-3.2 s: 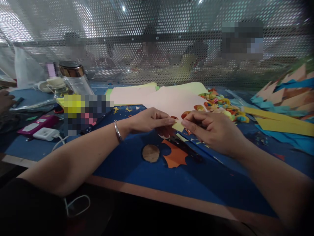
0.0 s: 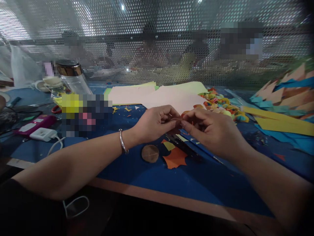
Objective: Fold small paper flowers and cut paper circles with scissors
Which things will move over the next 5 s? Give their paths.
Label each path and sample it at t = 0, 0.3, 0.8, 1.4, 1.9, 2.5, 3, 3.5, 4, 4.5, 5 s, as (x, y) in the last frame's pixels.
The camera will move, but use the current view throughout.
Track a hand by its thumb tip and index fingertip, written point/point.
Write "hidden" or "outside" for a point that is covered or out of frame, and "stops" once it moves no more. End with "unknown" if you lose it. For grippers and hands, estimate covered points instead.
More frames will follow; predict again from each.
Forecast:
left hand: (183, 124)/(179, 123) (179, 127)/(175, 128) (178, 129)/(174, 130) (178, 128)/(172, 128) (170, 120)/(169, 120) (175, 123)/(171, 122) (178, 120)/(173, 119) (178, 122)/(176, 121) (177, 120)/(175, 121) (176, 121)/(174, 121) (188, 123)/(179, 124)
right hand: (181, 124)/(185, 127) (179, 125)/(184, 129) (181, 127)/(185, 132) (183, 127)/(188, 130) (188, 125)/(191, 129) (185, 126)/(186, 128) (181, 126)/(177, 127) (183, 125)/(180, 127) (181, 126)/(178, 127) (180, 126)/(177, 127) (184, 123)/(185, 125)

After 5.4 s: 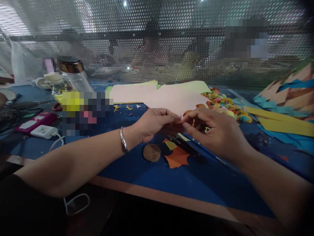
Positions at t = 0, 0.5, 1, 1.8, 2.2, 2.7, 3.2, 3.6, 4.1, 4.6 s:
small folded yellow paper: (171, 145) (171, 145) (171, 145) (171, 145) (171, 145) (171, 145) (171, 145) (172, 146) (181, 125) (179, 123)
left hand: (181, 118)/(180, 122) (185, 118)/(180, 121) (194, 127)/(183, 123) (185, 125)/(181, 125) (181, 128)/(180, 126) (186, 126)/(180, 129) (184, 128)/(179, 132) (170, 149)/(172, 144) (176, 128)/(175, 125) (176, 126)/(174, 121)
right hand: (185, 125)/(185, 125) (186, 124)/(186, 127) (187, 123)/(189, 126) (184, 122)/(187, 124) (184, 123)/(185, 124) (184, 122)/(188, 124) (183, 122)/(187, 127) (183, 122)/(189, 124) (186, 121)/(190, 124) (188, 119)/(192, 123)

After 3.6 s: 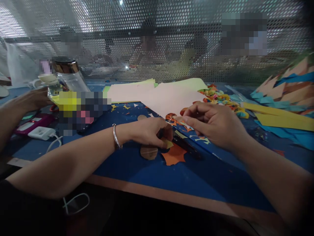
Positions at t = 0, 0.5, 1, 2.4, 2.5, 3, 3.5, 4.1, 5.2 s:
small folded yellow paper: (169, 144) (176, 123) (175, 121) (175, 120) (176, 121) (176, 121) (176, 121) (175, 120) (176, 114)
left hand: (167, 147)/(169, 142) (172, 126)/(172, 123) (173, 124)/(170, 119) (174, 118)/(170, 114) (175, 119)/(170, 114) (175, 120)/(170, 114) (180, 119)/(173, 114) (174, 118)/(168, 112) (174, 118)/(167, 112)
right hand: (179, 119)/(186, 122) (182, 119)/(186, 122) (184, 117)/(188, 120) (182, 121)/(182, 123) (182, 120)/(182, 123) (180, 121)/(182, 116) (180, 121)/(181, 121) (179, 121)/(180, 120) (178, 120)/(178, 122)

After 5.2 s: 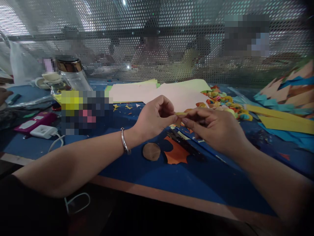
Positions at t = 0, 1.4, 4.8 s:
small folded yellow paper: (180, 115) (184, 117) (181, 127)
dark blue glue gun: (267, 147) (267, 147) (242, 161)
left hand: (177, 118)/(171, 112) (189, 125)/(184, 114) (181, 132)/(179, 129)
right hand: (181, 121)/(181, 123) (188, 115)/(189, 121) (240, 182)/(215, 172)

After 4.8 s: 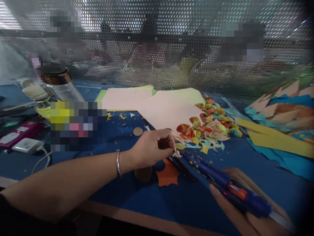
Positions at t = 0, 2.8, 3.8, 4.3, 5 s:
dark blue glue gun: (230, 186) hidden (262, 188) stops
left hand: (174, 153)/(172, 150) (181, 156)/(173, 147) (182, 152)/(175, 148) (179, 148)/(173, 149) (181, 145)/(182, 142)
right hand: (227, 204)/(204, 193) (202, 170)/(203, 157) (185, 151)/(184, 155) (184, 151)/(182, 153) (181, 152)/(180, 151)

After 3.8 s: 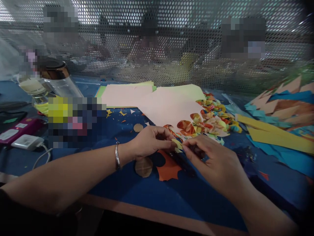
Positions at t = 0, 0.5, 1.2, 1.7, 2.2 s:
left hand: (182, 147)/(175, 144) (180, 144)/(173, 145) (181, 141)/(182, 137) (184, 140)/(177, 137) (184, 144)/(175, 141)

